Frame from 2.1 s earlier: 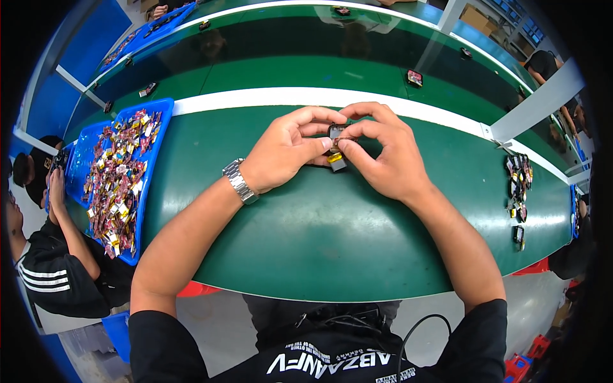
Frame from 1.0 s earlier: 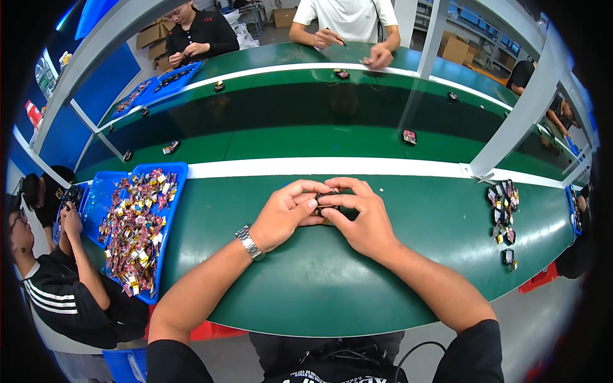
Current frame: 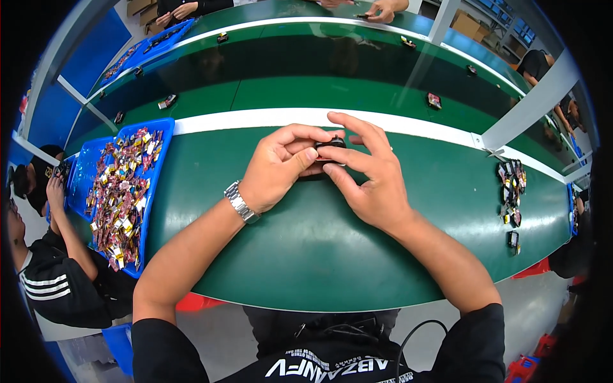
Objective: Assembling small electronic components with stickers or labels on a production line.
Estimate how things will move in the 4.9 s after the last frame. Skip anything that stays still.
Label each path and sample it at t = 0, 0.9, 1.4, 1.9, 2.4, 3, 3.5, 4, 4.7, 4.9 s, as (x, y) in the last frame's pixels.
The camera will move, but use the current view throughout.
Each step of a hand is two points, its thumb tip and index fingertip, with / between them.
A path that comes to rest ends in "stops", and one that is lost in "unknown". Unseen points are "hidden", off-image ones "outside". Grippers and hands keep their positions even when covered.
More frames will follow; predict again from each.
black casing with pink circuit board and battery: (329, 152) (341, 158) (323, 150) (327, 156) (326, 156) (321, 157) (323, 163) (324, 157) (370, 93) (370, 93)
black casing with pink circuit board and battery: (168, 101) (168, 101) (168, 101) (168, 101) (168, 101) (168, 101) (168, 101) (168, 101) (168, 101) (227, 89)
left hand: (317, 149)/(324, 136) (341, 157)/(353, 145) (316, 148)/(324, 135) (315, 149)/(323, 135) (318, 148)/(327, 136) (320, 148)/(325, 138) (324, 158)/(330, 145) (322, 159)/(325, 139) (229, 71)/(214, 74) (238, 87)/(236, 80)
right hand: (332, 169)/(325, 155) (351, 168)/(343, 158) (338, 159)/(336, 149) (334, 161)/(336, 149) (339, 155)/(340, 146) (336, 154)/(338, 145) (336, 156)/(341, 148) (335, 151)/(338, 143) (339, 163)/(335, 153) (341, 152)/(337, 145)

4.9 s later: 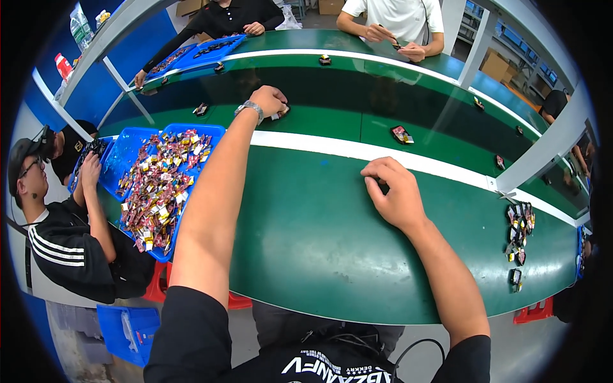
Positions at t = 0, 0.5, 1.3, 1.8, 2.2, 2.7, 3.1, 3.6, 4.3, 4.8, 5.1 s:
black casing with pink circuit board and battery: (280, 111) (335, 165) (350, 178) (354, 173) (354, 173) (356, 178) stops
left hand: (284, 109)/(283, 102) (331, 160)/(337, 152) (346, 171)/(354, 160) (348, 179)/(353, 158) (348, 182)/(355, 160) (351, 186)/(359, 164) (352, 185)/(361, 166) (346, 177)/(356, 165) (345, 176)/(352, 165) stops
right hand: (371, 182)/(369, 175) (352, 192)/(357, 158) (360, 184)/(361, 173) (365, 184)/(363, 171) (368, 185)/(363, 177) (364, 186)/(361, 179) (364, 190)/(361, 185) (360, 188)/(356, 180) (356, 188)/(354, 181) stops

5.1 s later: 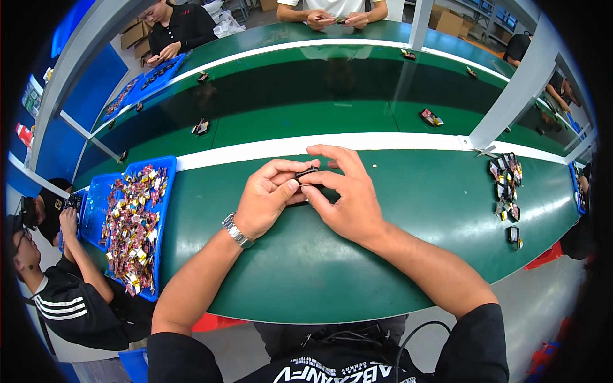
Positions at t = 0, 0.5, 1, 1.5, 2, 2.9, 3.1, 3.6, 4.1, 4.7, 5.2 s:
black casing with pink circuit board and battery: (306, 179) (306, 179) (308, 180) (308, 180) (309, 180) (313, 186) (312, 186) (330, 116) (351, 114) stops
black casing with pink circuit board and battery: (201, 126) (201, 126) (201, 126) (201, 126) (201, 126) (201, 126) (201, 126) (201, 126) (250, 113) (262, 165) (264, 191)
left hand: (295, 180)/(302, 166) (296, 179)/(301, 166) (299, 177)/(305, 164) (283, 172)/(285, 160) (301, 179)/(310, 165) (306, 177)/(310, 168) (306, 177)/(310, 170) (243, 142)/(242, 134) (264, 115)/(267, 102) (277, 153)/(281, 143) (295, 180)/(302, 163)
right hand: (311, 191)/(306, 179) (308, 190)/(304, 180) (316, 181)/(318, 172) (301, 187)/(305, 175) (320, 184)/(318, 179) (320, 174)/(318, 162) (316, 176)/(314, 165) (332, 108)/(336, 105) (329, 161)/(326, 158) (317, 174)/(313, 159) (313, 194)/(303, 180)

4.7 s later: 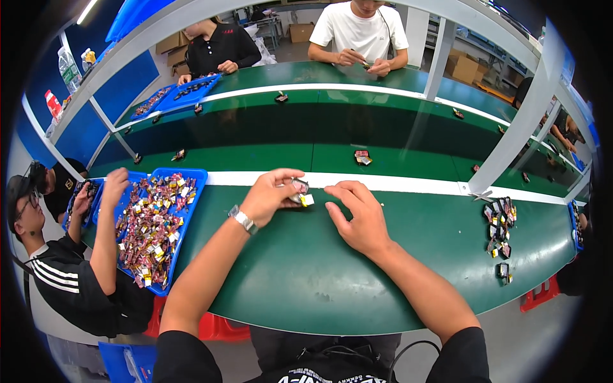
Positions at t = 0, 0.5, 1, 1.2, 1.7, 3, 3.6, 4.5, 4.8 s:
black casing with pink circuit board and battery: (300, 191) (310, 210) (345, 207) (353, 209) (332, 208) (335, 207) (335, 204) (325, 208) (325, 209)
left hand: (299, 185)/(302, 177) (312, 210)/(319, 196) (305, 211)/(310, 195) (305, 212)/(311, 198) (321, 218)/(327, 199) (315, 211)/(322, 198) (314, 209)/(321, 196) (319, 208)/(326, 197) (320, 208)/(326, 198)
right hand: (331, 207)/(330, 194) (326, 223)/(320, 211) (320, 221)/(322, 211) (319, 223)/(319, 217) (329, 219)/(330, 215) (323, 219)/(318, 211) (326, 218)/(321, 210) (330, 212)/(329, 204) (332, 211)/(333, 210)

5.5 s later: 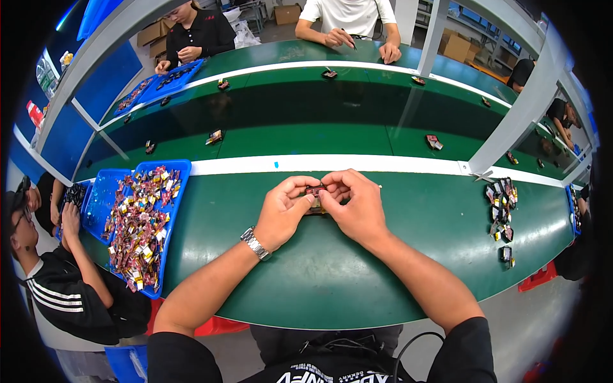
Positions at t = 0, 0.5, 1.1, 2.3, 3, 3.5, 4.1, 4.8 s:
black casing with pink circuit board and battery: (316, 197) (315, 198) (352, 135) (359, 139) stops
black casing with pink circuit board and battery: (215, 137) (215, 137) (215, 137) (279, 198) (296, 204) (303, 200) (306, 197) (313, 193)
left hand: (314, 194)/(317, 183) (311, 193)/(316, 183) (224, 121)/(226, 110) (309, 194)/(314, 171) (308, 201)/(317, 180) (306, 200)/(314, 182) (302, 195)/(308, 183) (299, 196)/(305, 183)
right hand: (325, 191)/(326, 183) (321, 192)/(323, 181) (361, 130)/(367, 123) (323, 193)/(317, 183) (321, 200)/(319, 196) (320, 204)/(318, 197) (313, 204)/(309, 197) (311, 204)/(306, 195)

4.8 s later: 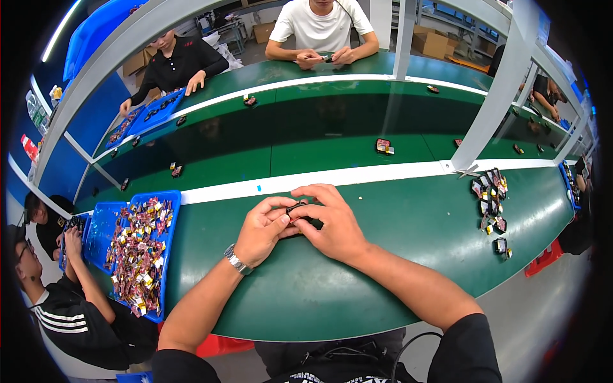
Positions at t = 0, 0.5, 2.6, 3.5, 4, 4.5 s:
black casing with pink circuit board and battery: (296, 213) (295, 211) (296, 214) (300, 220) (300, 218) (319, 154)
left hand: (287, 215)/(292, 202) (286, 211)/(291, 200) (291, 212)/(297, 201) (294, 211)/(296, 204) (295, 215)/(297, 201) (273, 194)/(273, 183)
right hand: (299, 222)/(293, 214) (302, 220)/(296, 211) (305, 217)/(303, 209) (304, 212)/(304, 202) (305, 209)/(306, 201) (318, 145)/(327, 143)

